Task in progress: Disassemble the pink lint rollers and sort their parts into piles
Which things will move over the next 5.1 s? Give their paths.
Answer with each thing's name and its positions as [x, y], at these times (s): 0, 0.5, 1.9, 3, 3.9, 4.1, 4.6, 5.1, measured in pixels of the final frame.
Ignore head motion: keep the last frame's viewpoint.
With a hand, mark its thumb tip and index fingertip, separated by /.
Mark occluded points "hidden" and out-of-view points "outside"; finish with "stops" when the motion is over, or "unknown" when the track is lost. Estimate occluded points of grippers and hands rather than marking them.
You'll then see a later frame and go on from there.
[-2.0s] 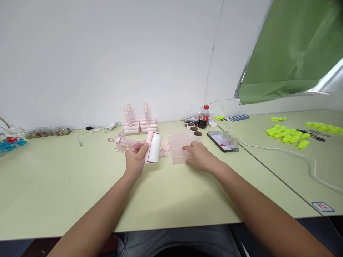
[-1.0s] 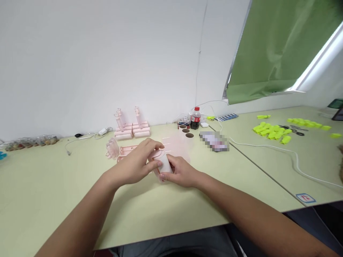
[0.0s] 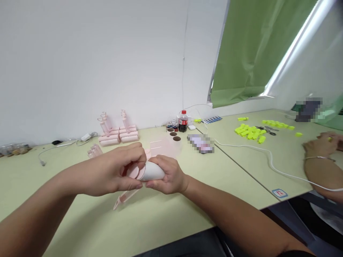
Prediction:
white lint roll: [152, 171] [161, 157] [161, 167] [145, 157] [134, 152] [151, 158] [195, 138] [185, 152]
pink roller frame: [135, 172] [149, 172] hidden [118, 183] stops
clear pink roller handle: [128, 196] [132, 184] [109, 176] stops
pink handle plug with hanging loop: [117, 204] [119, 193] [99, 177] stops
round pink end cap: hidden [156, 147] [144, 162] [124, 159] hidden hidden [143, 165] [150, 172]
round pink end cap: hidden hidden hidden [164, 155] [144, 170] hidden hidden hidden
left hand: [140, 182]/[135, 174] [144, 166]/[142, 161] [144, 157]/[145, 155] [137, 158]/[128, 157] [122, 146]/[125, 152] [139, 153]/[142, 159] [148, 167]/[148, 166] [150, 171]/[150, 168]
right hand: [145, 187]/[145, 166] [160, 160]/[159, 159] [153, 161]/[157, 168] [164, 152]/[161, 151] [144, 177]/[140, 171] [146, 167]/[150, 153] [190, 138]/[193, 136] [181, 153]/[187, 152]

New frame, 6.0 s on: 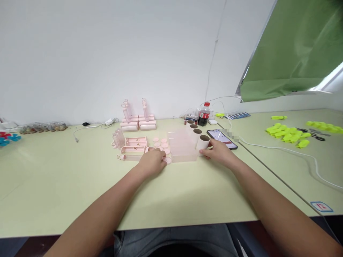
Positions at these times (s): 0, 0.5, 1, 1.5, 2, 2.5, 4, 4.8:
pink roller frame: [144, 164] [144, 164] [144, 164] [144, 164] [144, 164] [149, 160] [173, 164] [171, 170]
clear pink roller handle: [132, 158] [132, 158] [132, 158] [132, 158] [132, 158] hidden [162, 160] [154, 153]
left hand: [165, 160]/[163, 163] [165, 159]/[163, 164] [165, 159]/[164, 163] [184, 163]/[180, 146] [184, 157]/[180, 142] [147, 141]/[151, 133] [163, 163]/[163, 156] [164, 171]/[165, 168]
right hand: [201, 151]/[203, 148] [200, 150]/[203, 148] [198, 149]/[201, 145] [198, 150]/[199, 143] [198, 149]/[198, 142] [197, 149]/[198, 143] [171, 158]/[164, 155] [169, 170]/[170, 179]

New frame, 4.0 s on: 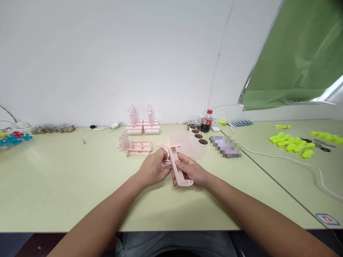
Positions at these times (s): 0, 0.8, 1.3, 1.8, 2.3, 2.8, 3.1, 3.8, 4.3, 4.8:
pink roller frame: [177, 167] [175, 173] [172, 169] [174, 168] [144, 157] [138, 159] stops
clear pink roller handle: [166, 163] [158, 157] [153, 153] [156, 164] [129, 149] [126, 154] [126, 150] [129, 150] [128, 149] [126, 146]
left hand: [167, 167]/[167, 160] [168, 175]/[168, 172] [162, 153]/[155, 159] [169, 171]/[168, 165] [130, 157]/[127, 156] [125, 163]/[125, 160] [126, 159]/[126, 156] [130, 158]/[129, 156] [128, 157]/[128, 150] [132, 149]/[126, 147]
right hand: [175, 162]/[168, 159] [173, 173]/[174, 183] [173, 170]/[167, 174] [169, 169]/[168, 165] [172, 166]/[166, 163] [169, 180]/[164, 174] [168, 182]/[164, 176] stops

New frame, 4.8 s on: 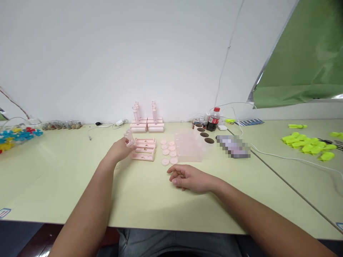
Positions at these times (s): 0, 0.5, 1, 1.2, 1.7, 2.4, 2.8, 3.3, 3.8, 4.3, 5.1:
clear pink roller handle: [130, 143] [165, 156] [166, 154] [166, 157] [156, 154] [124, 144] [126, 143] stops
pink handle plug with hanging loop: hidden [176, 170] [180, 165] [180, 168] [177, 176] [174, 174] [173, 176] [173, 175] [171, 166] [118, 150] [122, 147]
left hand: [136, 146]/[130, 144] [162, 144]/[168, 151] [173, 153]/[171, 159] [175, 155]/[172, 167] [161, 146]/[163, 159] [131, 151]/[125, 150] [133, 151]/[128, 149] [138, 139]/[131, 146] [174, 169]/[168, 172] [120, 152]/[117, 154] [119, 146]/[114, 142]
right hand: [172, 182]/[167, 176] [169, 177]/[172, 178] [176, 165]/[177, 173] [173, 171]/[175, 175] [174, 182]/[178, 185] [174, 178]/[169, 180] [173, 180]/[178, 185] [173, 181]/[181, 184] [174, 174]/[176, 177] [173, 179]/[170, 181] [173, 180]/[169, 180]

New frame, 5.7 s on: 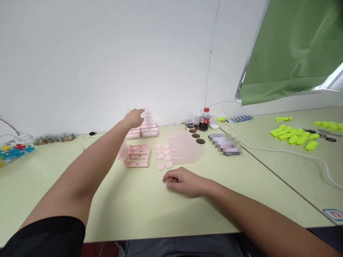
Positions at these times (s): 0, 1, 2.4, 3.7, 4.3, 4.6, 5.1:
pink roller frame with clear handle: [148, 126] [158, 112] [141, 144] [140, 145] [164, 152] [161, 161] [157, 166]
translucent pink roller cover: [150, 133] [172, 116] [177, 137] [180, 131] stops
white lint roll: hidden [171, 116] [154, 141] [156, 142] [178, 152] [179, 161] [175, 171]
left hand: [142, 120]/[143, 110] [132, 96]/[132, 102] [148, 143]/[149, 152] [150, 144]/[151, 153] [168, 155]/[166, 151] [171, 161]/[174, 152] [155, 178]/[160, 167]
right hand: [168, 185]/[164, 185] [174, 157]/[172, 145] [176, 133]/[179, 124] [169, 125]/[172, 129] [177, 155]/[175, 152] [175, 166]/[172, 157] [175, 185]/[168, 169]

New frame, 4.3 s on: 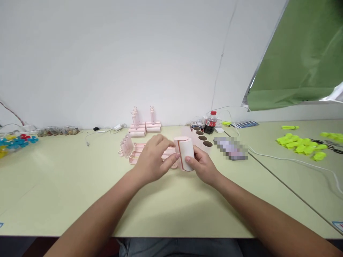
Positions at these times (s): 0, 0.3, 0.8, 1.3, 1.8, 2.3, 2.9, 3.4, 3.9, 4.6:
pink roller frame with clear handle: [176, 151] [173, 161] [169, 166] [171, 180] [161, 181] [144, 193] [147, 187] stops
white lint roll: [186, 153] [188, 163] [185, 172] [191, 158] [190, 155] [192, 153] [192, 154] [190, 154] [181, 164] [184, 160]
round pink end cap: hidden hidden hidden [190, 182] [191, 204] [188, 193] hidden hidden hidden hidden
round pink end cap: hidden hidden [177, 169] [191, 145] [190, 144] [192, 141] [192, 142] [190, 142] [172, 159] [169, 155]
left hand: [178, 155]/[175, 151] [181, 162]/[183, 153] [165, 177]/[171, 167] [169, 182]/[173, 183] [187, 206]/[180, 202] [183, 197]/[175, 193] [178, 187]/[174, 188] [161, 158]/[162, 159] [179, 169]/[173, 158] [175, 161]/[166, 152]
right hand: [185, 156]/[183, 153] [184, 167]/[180, 157] [185, 186]/[177, 169] [189, 160]/[186, 158] [185, 156]/[185, 153] [187, 155]/[187, 152] [187, 154]/[187, 152] [185, 155]/[185, 154] [177, 173]/[173, 164] [181, 166]/[178, 157]

